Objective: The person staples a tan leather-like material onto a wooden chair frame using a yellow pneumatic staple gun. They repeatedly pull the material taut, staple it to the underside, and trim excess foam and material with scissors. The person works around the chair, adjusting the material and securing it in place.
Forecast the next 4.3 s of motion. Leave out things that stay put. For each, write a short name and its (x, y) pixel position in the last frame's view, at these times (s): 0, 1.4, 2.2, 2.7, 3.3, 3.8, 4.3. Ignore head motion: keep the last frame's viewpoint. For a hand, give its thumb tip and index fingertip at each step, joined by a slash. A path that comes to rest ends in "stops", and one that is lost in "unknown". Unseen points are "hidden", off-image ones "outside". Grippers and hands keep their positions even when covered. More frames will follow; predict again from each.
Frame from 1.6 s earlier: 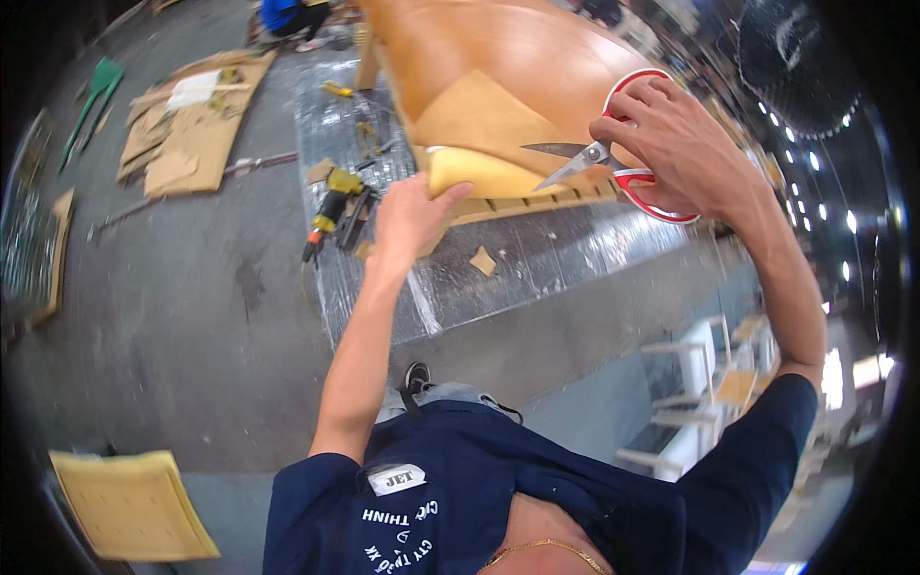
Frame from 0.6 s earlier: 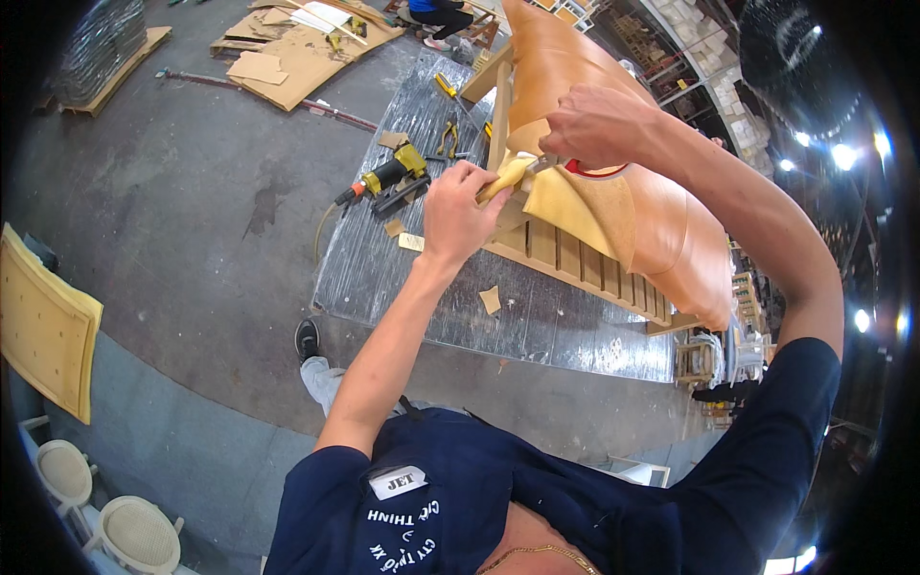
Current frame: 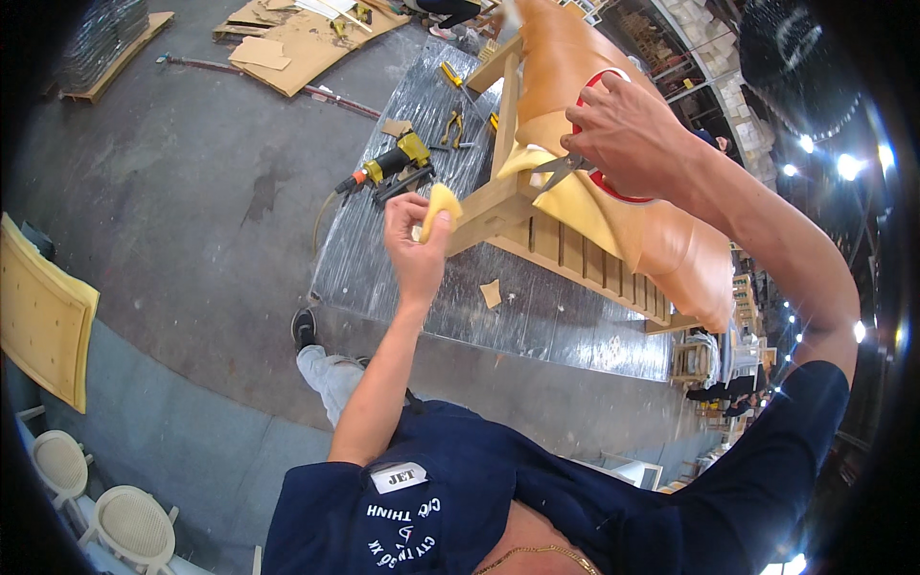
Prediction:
red and white handled scissors: (581, 158) (345, 285) (206, 120) outside (409, 26) (432, 72) (443, 56)
tan leather sheet: (632, 201) (632, 201) (632, 201) (632, 201) (632, 201) (611, 86) (608, 73)
left hand: (446, 215)/(433, 221) (228, 281)/(235, 273) (140, 245)/(145, 239) (204, 32)/(208, 34) (380, 3)/(379, 9) (527, 16)/(518, 27) (601, 24)/(601, 35)
right hand: (601, 153)/(594, 145) (328, 292)/(335, 270) (199, 112)/(194, 121) outside (407, 21)/(414, 26) (429, 66)/(438, 72) (436, 52)/(450, 59)

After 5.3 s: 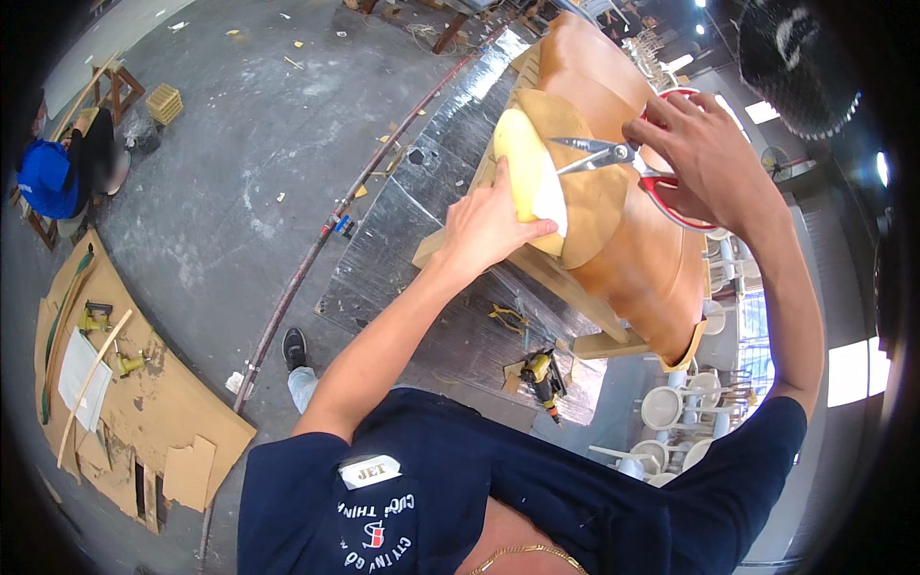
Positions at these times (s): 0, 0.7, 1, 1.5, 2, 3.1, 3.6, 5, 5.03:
red and white handled scissors: (632, 155) (624, 144) (644, 137) (666, 156) (612, 156) (599, 163) (556, 176) (593, 196) (598, 198)
yellow foam offcut: hidden hidden hidden hidden (523, 200) (512, 205) (504, 213) (458, 204) (461, 199)
left hand: (550, 231)/(497, 162) (523, 220)/(499, 189) (510, 207)/(527, 174) (539, 228)/(503, 170) (526, 217)/(506, 185) (513, 216)/(501, 198) (508, 218)/(500, 205) (480, 199)/(469, 198) (491, 195)/(476, 196)
right hand: (658, 173)/(641, 134) (642, 153)/(616, 120) (670, 159)/(647, 118) (676, 178)/(663, 137) (636, 166)/(607, 138) (628, 176)/(578, 139) (585, 174)/(545, 156) (611, 204)/(599, 188) (613, 211)/(599, 193)

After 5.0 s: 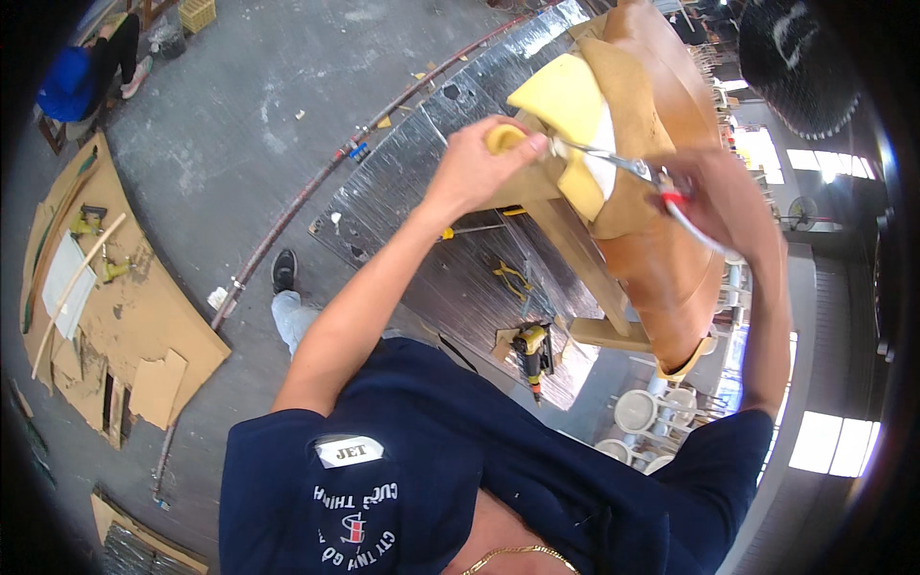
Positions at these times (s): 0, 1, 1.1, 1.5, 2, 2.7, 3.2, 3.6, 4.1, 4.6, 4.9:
red and white handled scissors: (655, 178) (485, 299) stops
yellow pneumatic staple gun: (532, 352) (532, 352) (532, 352) (532, 352) (532, 352) (532, 352) (532, 352) (532, 352) (532, 352) (514, 363) (493, 364)
yellow foam offcut: (505, 139) (343, 187) (351, 186) (242, 85) (279, 31) hidden hidden hidden hidden hidden hidden
left hand: (540, 142)/(521, 142) (354, 191)/(352, 165) (358, 197)/(362, 164) (234, 94)/(264, 74) (217, 69)/(222, 61) (220, 48)/(220, 51) (190, 112)/(188, 117) (180, 163)/(182, 164) (234, 167)/(236, 165) (198, 212)/(198, 213) (203, 212)/(204, 213)
right hand: (669, 197)/(658, 173) (439, 272)/(446, 262) (397, 238)/(404, 224) (231, 100)/(253, 79) (277, 41)/(287, 29) (371, 80)/(376, 76) (298, 135)/(304, 133) (308, 226)/(313, 223) (497, 364)/(507, 360) (501, 367)/(514, 362) (477, 373)/(489, 377)

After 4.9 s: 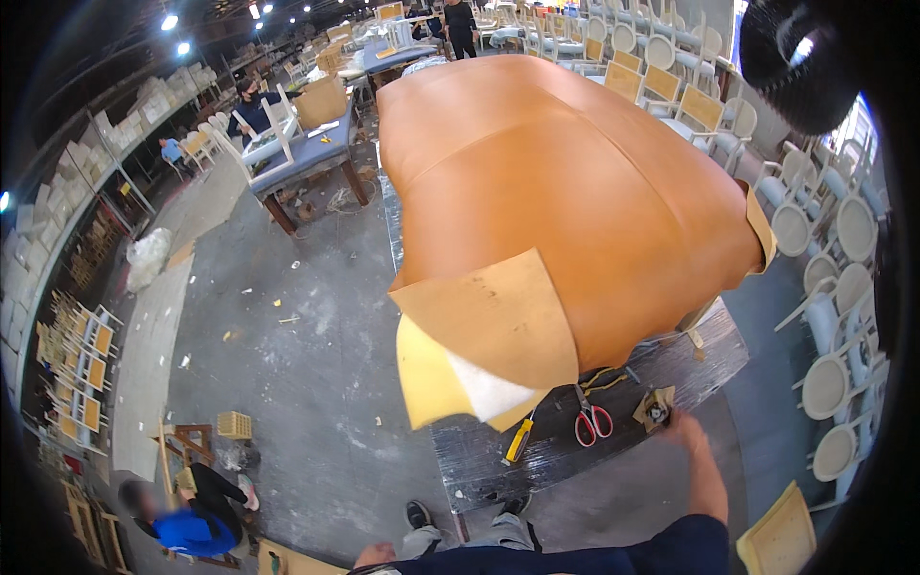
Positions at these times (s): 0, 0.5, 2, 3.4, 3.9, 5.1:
yellow pneumatic staple gun: (660, 413) (509, 542) (459, 359) stops
tan leather sheet: (553, 194) (553, 194) (553, 194) (553, 194) (538, 189) (522, 249)
left hand: (390, 547)/(392, 545) (362, 501)/(366, 494) (361, 335)/(362, 338) (406, 309)/(410, 313) (391, 309)/(398, 318) unknown
right hand: (657, 432)/(669, 419) (502, 540)/(504, 548) (334, 322)/(345, 320) (347, 232)/(357, 241) (473, 329)/(480, 363) (409, 271)/(431, 272)

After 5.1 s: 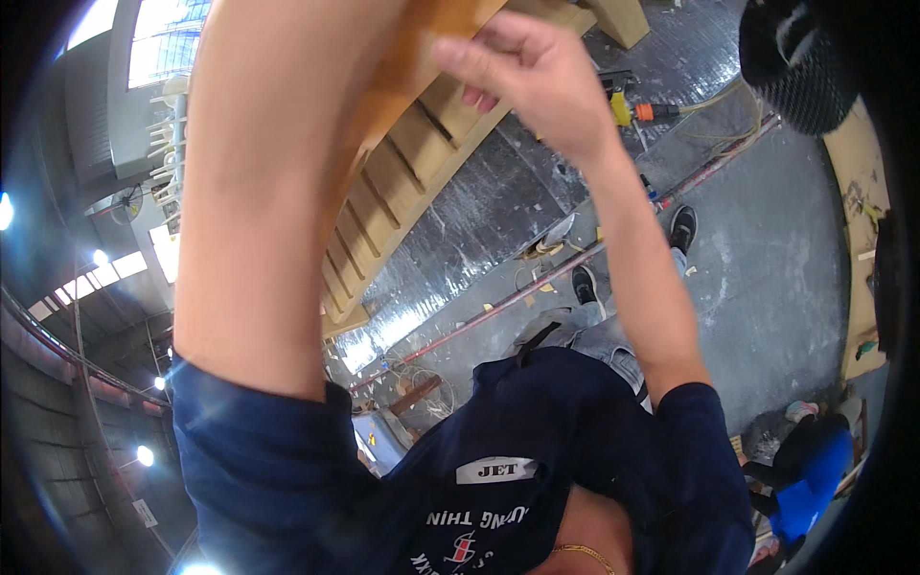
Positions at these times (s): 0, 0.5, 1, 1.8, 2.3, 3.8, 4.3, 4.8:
yellow pneumatic staple gun: (621, 105) (621, 105) (621, 105) (621, 105) (607, 124) (533, 87) (615, 105) (615, 93)
tan leather sheet: (402, 65) (335, 68) (340, 64) (245, 164) (288, 164) (290, 87) (311, 6) (332, 40)
right hand: (443, 41)/(442, 46) (437, 33)/(468, 81) (461, 41)/(497, 75) (595, 131)/(572, 102) (589, 154)/(596, 99) (525, 116)/(519, 32) (598, 120)/(577, 97) outside

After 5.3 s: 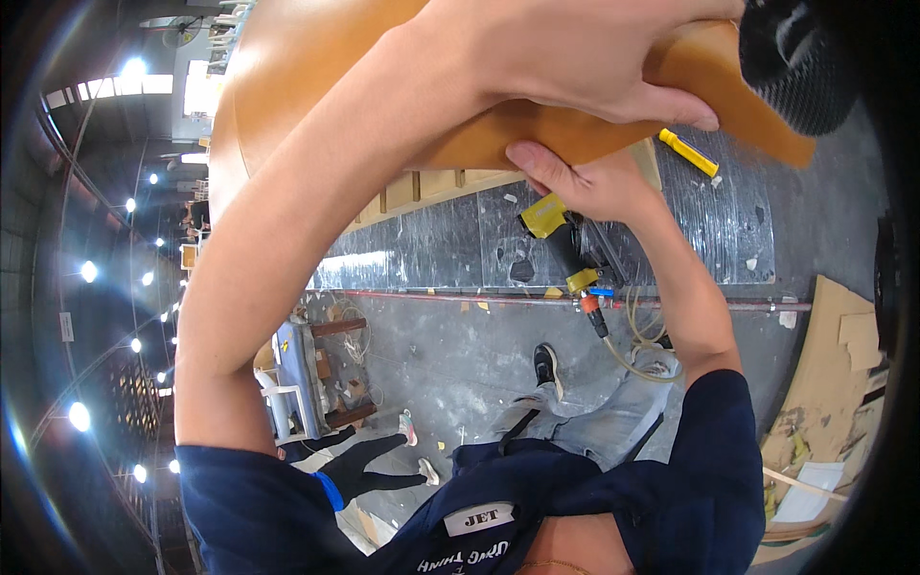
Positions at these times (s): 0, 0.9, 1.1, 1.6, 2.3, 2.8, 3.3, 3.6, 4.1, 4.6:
yellow pneumatic staple gun: (566, 241) (566, 241) (570, 232) (533, 280) (514, 258) (579, 263) (571, 249) stops
tan leather sheet: (352, 79) (290, 148) (301, 121) (305, 85) (311, 91) (323, 29) (420, 9) outside outside outside
left hand: (705, 114)/(695, 19) (518, 57)/outside (511, 65)/outside (503, 66)/outside (483, 62)/outside (615, 78)/outside (756, 102)/(726, 12) unknown
right hand: (508, 153)/(528, 174) (546, 244)/(555, 207) (561, 249)/(565, 202) (541, 234)/(595, 167) (516, 233)/(561, 156) (560, 271)/(562, 214) (602, 146)/(605, 117) (624, 109)/(619, 85) (624, 128)/(622, 64) (627, 127)/(627, 57)

